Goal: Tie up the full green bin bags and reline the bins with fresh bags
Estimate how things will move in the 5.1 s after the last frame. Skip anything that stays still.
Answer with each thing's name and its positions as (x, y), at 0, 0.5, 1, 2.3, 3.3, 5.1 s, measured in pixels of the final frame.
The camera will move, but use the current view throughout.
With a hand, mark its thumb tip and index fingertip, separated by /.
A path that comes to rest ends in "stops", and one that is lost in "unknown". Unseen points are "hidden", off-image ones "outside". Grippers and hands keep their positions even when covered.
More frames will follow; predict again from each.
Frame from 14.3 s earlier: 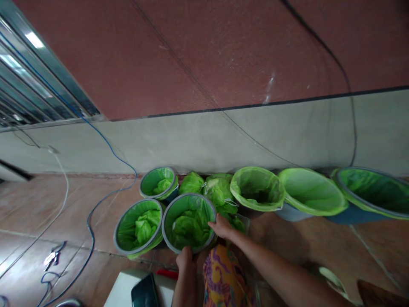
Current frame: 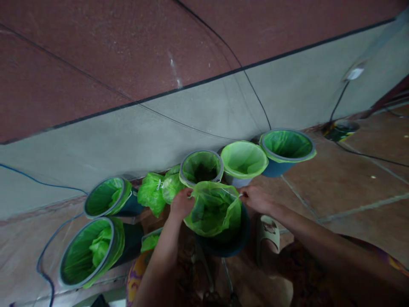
full green drawstring bag: (214, 211) (214, 213) (214, 224) (221, 221) (222, 224) (221, 225)
left hand: (194, 199)/(195, 196) (182, 198)/(185, 200) (211, 187)/(212, 186) (222, 198)/(225, 207) (221, 203)/(225, 202) (221, 197)/(223, 201)
right hand: (242, 198)/(242, 201) (236, 185)/(235, 187) (204, 205)/(210, 203) unknown

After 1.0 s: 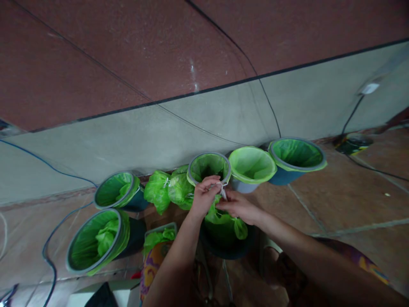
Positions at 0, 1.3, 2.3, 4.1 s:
left hand: (222, 186)/(223, 185) (230, 199)/(232, 208) (229, 203)/(233, 203) (229, 197)/(231, 202)

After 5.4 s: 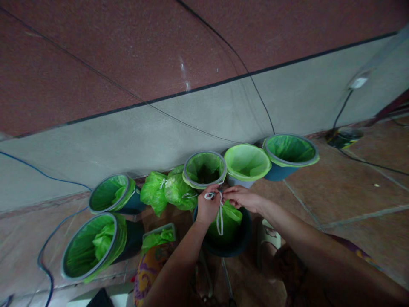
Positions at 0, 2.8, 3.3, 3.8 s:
full green drawstring bag: (225, 222) (146, 171) (149, 179) (149, 179)
fresh folded green bag: (158, 238) (158, 238) (154, 242) (149, 247)
left hand: (220, 195)/(220, 187) (112, 209)/(116, 207) unknown

